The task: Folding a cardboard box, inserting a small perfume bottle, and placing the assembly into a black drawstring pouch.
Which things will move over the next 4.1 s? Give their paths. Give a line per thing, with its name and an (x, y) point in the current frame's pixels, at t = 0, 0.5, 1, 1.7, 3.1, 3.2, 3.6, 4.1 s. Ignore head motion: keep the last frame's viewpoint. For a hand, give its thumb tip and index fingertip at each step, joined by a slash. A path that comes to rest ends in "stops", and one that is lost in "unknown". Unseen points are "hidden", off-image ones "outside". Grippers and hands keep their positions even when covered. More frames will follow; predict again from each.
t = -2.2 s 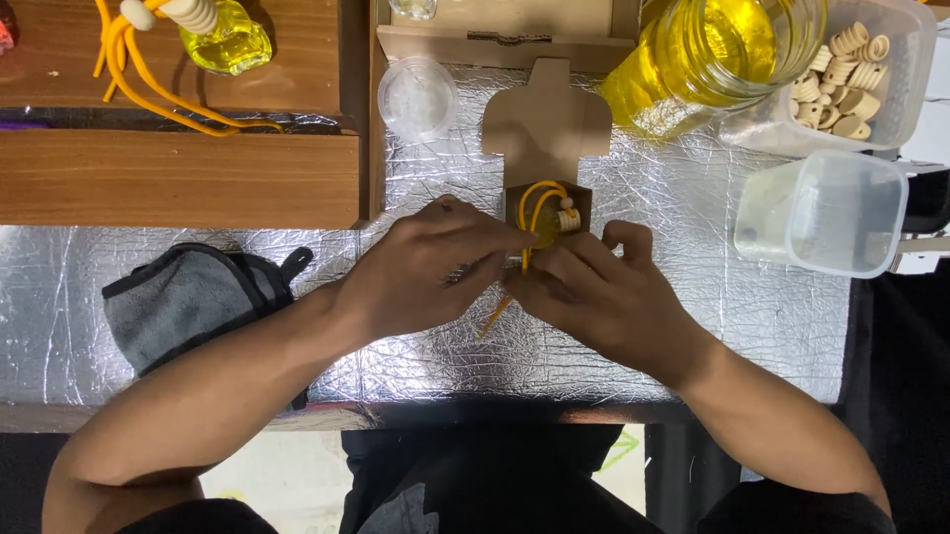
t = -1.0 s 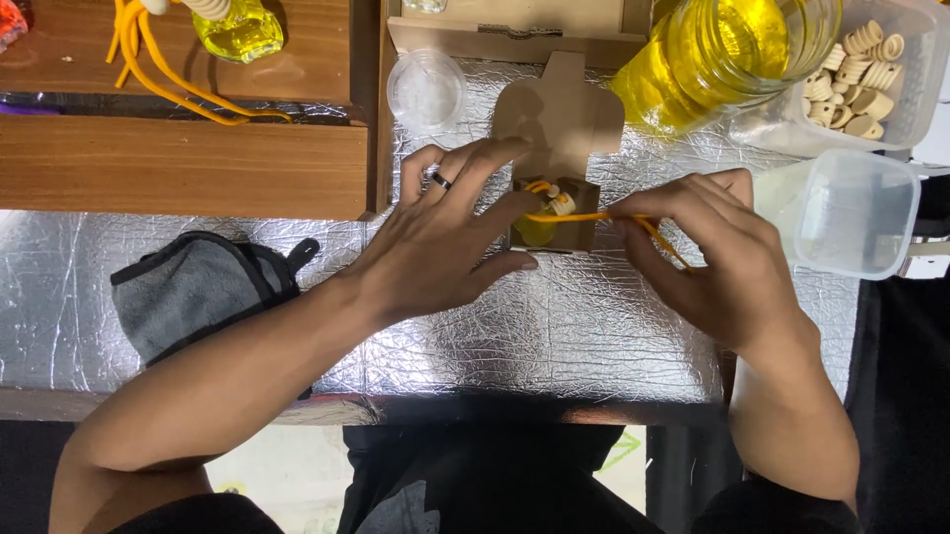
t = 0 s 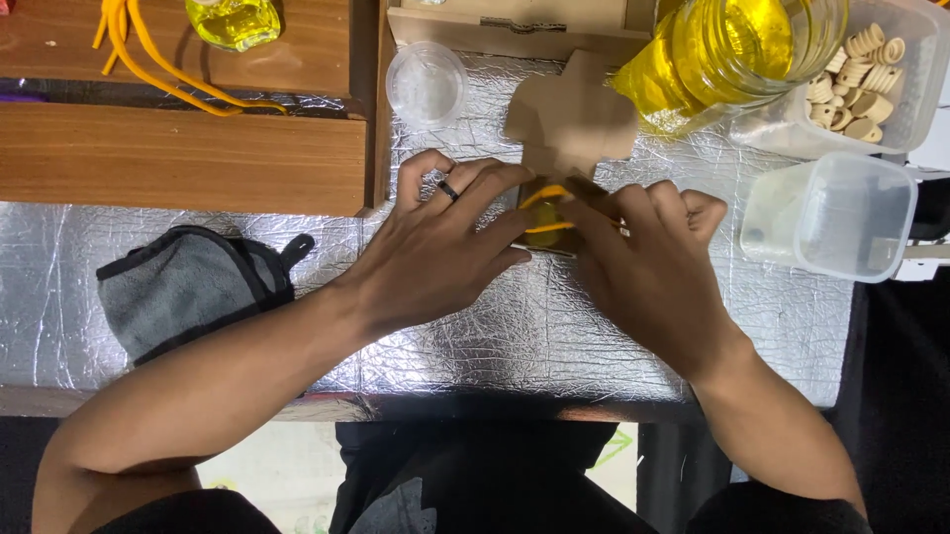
left hand: (522, 252)/(537, 216) (520, 251)/(524, 228) (526, 246)/(541, 216) (506, 242)/(551, 221) (459, 241)/(541, 222) (460, 243)/(543, 224) (499, 256)/(567, 243) (529, 255)/(561, 240)
right hand: (583, 233)/(567, 206) (574, 258)/(571, 239) (563, 252)/(554, 231) (567, 255)/(550, 239) (605, 251)/(585, 222) (600, 242)/(583, 213) (587, 224)/(587, 194) (596, 223)/(588, 194)

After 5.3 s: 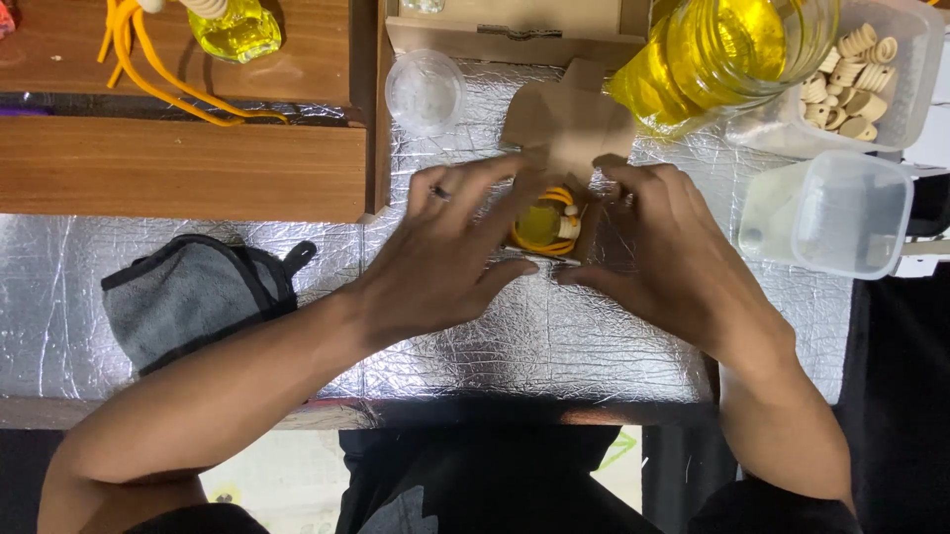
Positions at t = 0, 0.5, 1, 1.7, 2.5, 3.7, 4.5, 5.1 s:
small white cardboard box: (554, 217) (556, 194) (553, 170) (549, 200) (555, 201) (558, 207) (556, 195) (549, 194)
small yellow perfume bottle with orange cord: (546, 224) (550, 201) (543, 178) (541, 210) (545, 206) (542, 221) hidden hidden
left hand: (529, 268)/(547, 189) (522, 253)/(528, 151) (502, 193)/(519, 119) (501, 194)/(516, 181) (491, 183)/(533, 151) (498, 186)/(534, 156) (504, 197)/(529, 133) (498, 202)/(517, 117)
right hand: (571, 287)/(600, 168) (587, 263)/(605, 157) (598, 210)/(600, 118) (602, 215)/(631, 135) (636, 195)/(649, 202) (612, 202)/(591, 160) (587, 227)/(582, 179) (594, 234)/(578, 174)

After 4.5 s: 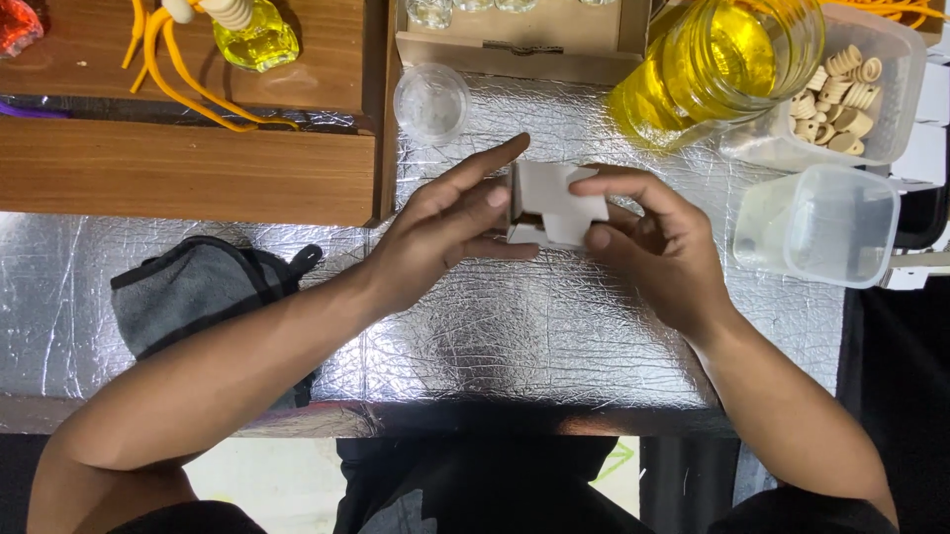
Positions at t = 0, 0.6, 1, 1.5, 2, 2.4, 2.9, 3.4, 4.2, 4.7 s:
small white cardboard box: (557, 203) (549, 202) (543, 183) (532, 213) (563, 236) (552, 244) (553, 246) (550, 249) stops
left hand: (507, 203)/(532, 144) (501, 208)/(519, 128) (493, 197)/(504, 151) (546, 270)/(535, 165) (561, 293)/(561, 196) (565, 302)/(561, 194) (569, 310)/(566, 200) (569, 317)/(564, 201) (567, 314)/(560, 196) (566, 322)/(560, 203)
right hand: (586, 234)/(581, 189) (593, 241)/(577, 183) (578, 232)/(584, 180) (566, 258)/(566, 200) (548, 284)/(552, 240) (580, 252)/(572, 221) (570, 252)/(588, 203) (567, 253)/(584, 207) (577, 248)/(583, 196) (557, 259)/(573, 202)

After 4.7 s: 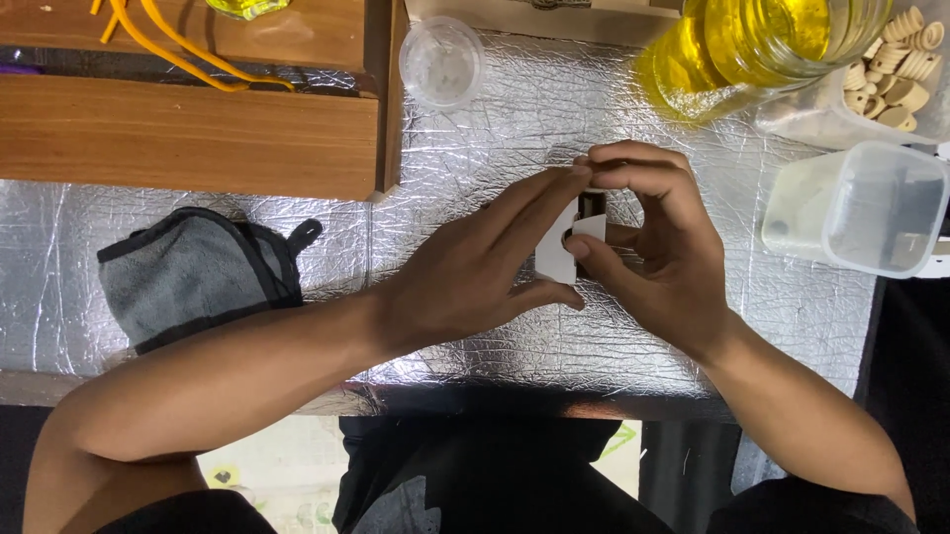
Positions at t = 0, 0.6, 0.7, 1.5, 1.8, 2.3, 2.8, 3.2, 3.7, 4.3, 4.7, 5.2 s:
small white cardboard box: (570, 236) (567, 235) (569, 235) (578, 166) (574, 176) (568, 160) (568, 157) (569, 152) (568, 159) (576, 160) (574, 165) (569, 176)
left hand: (583, 308)/(583, 179) (580, 308)/(580, 172) (577, 310)/(580, 173) (568, 249)/(542, 111) (542, 196)/(513, 158) (549, 203)/(515, 135) (539, 192)/(517, 89) (544, 184)/(505, 61) (541, 191)/(530, 80) (550, 191)/(537, 75) (546, 191)/(539, 80) (541, 199)/(536, 91)
right hand: (576, 240)/(598, 177) (591, 236)/(597, 185) (589, 239)/(598, 188) (593, 233)/(635, 161) (618, 200)/(646, 146) (603, 208)/(625, 113) (593, 216)/(618, 146) (599, 203)/(640, 96) (595, 214)/(626, 111) (595, 210)/(622, 104) (591, 214)/(622, 105) (585, 222)/(612, 119)

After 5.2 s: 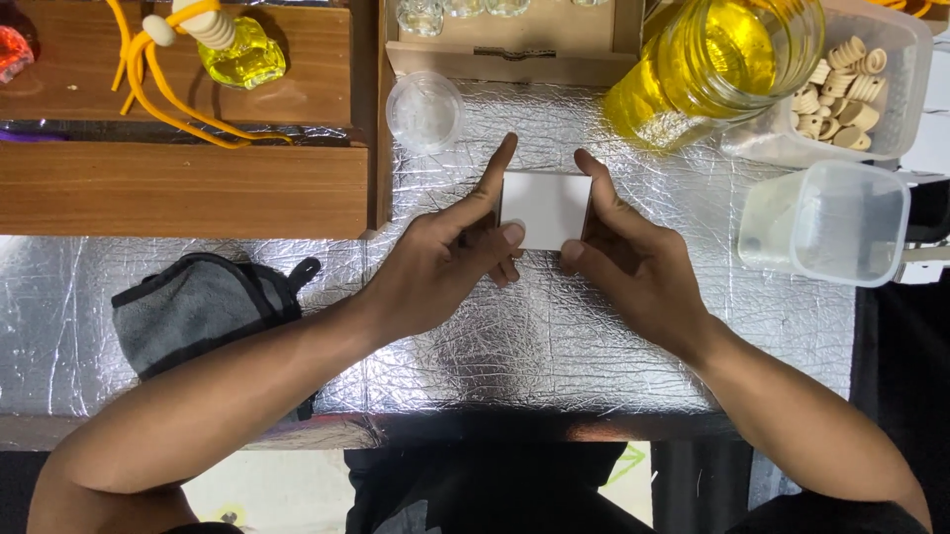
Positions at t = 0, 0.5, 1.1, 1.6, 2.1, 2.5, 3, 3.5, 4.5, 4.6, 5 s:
small white cardboard box: (545, 211) (543, 201) (538, 214) (563, 208) (548, 200) (536, 203) (528, 188) (532, 196) (526, 212) (531, 207) (538, 206)
left hand: (517, 234)/(509, 137) (516, 222)/(509, 139) (508, 211)/(534, 196) (513, 237)/(517, 176) (495, 210)/(510, 153) (519, 235)/(523, 172) (526, 236)/(508, 145) (528, 254)/(514, 161) (526, 237)/(517, 146) (503, 212)/(511, 164) (498, 199)/(508, 125)
right hand: (564, 251)/(583, 156) (576, 231)/(579, 145) (577, 235)/(565, 181) (575, 247)/(589, 183) (571, 247)/(590, 191) (566, 250)/(580, 197) (584, 226)/(589, 201) (590, 227)/(591, 218) (547, 281)/(580, 189) (561, 268)/(597, 187) (572, 256)/(591, 174)

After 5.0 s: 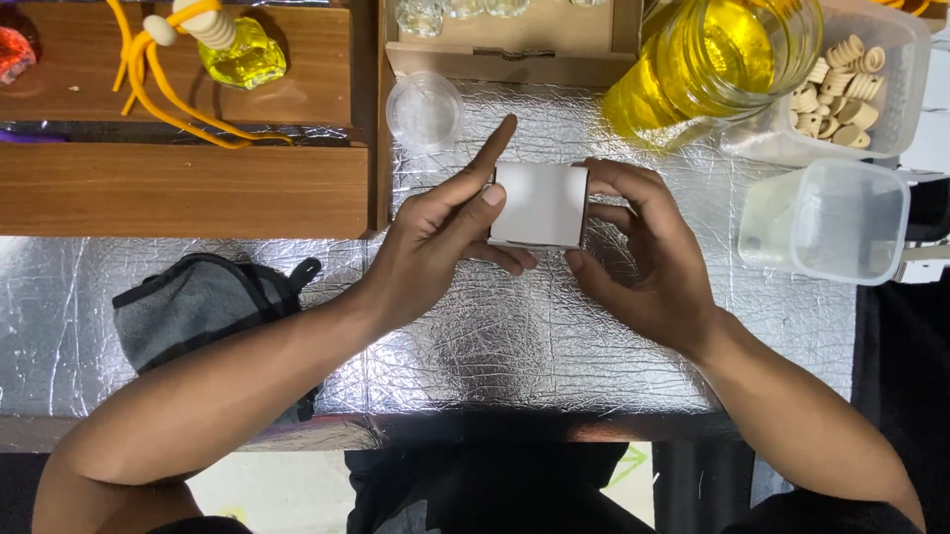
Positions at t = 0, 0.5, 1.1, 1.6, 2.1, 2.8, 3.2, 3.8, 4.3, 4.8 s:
small white cardboard box: (539, 206) (531, 212) (536, 206) (535, 204) (533, 187) outside outside outside outside outside
left hand: (498, 199)/(508, 126) (496, 204)/(507, 138) (499, 202)/(504, 130) (500, 204)/(503, 127) (505, 213)/(483, 129) (523, 235)/(543, 173) (534, 260)/(549, 208) (516, 283)/(552, 268) (522, 291)/(559, 279) (529, 292)/(563, 279)
right hand: (572, 256)/(592, 174) (565, 258)/(579, 180) (557, 262)/(581, 165) (565, 243)/(573, 169) (568, 225)/(576, 165) outside outside outside (949, 65)/outside outside

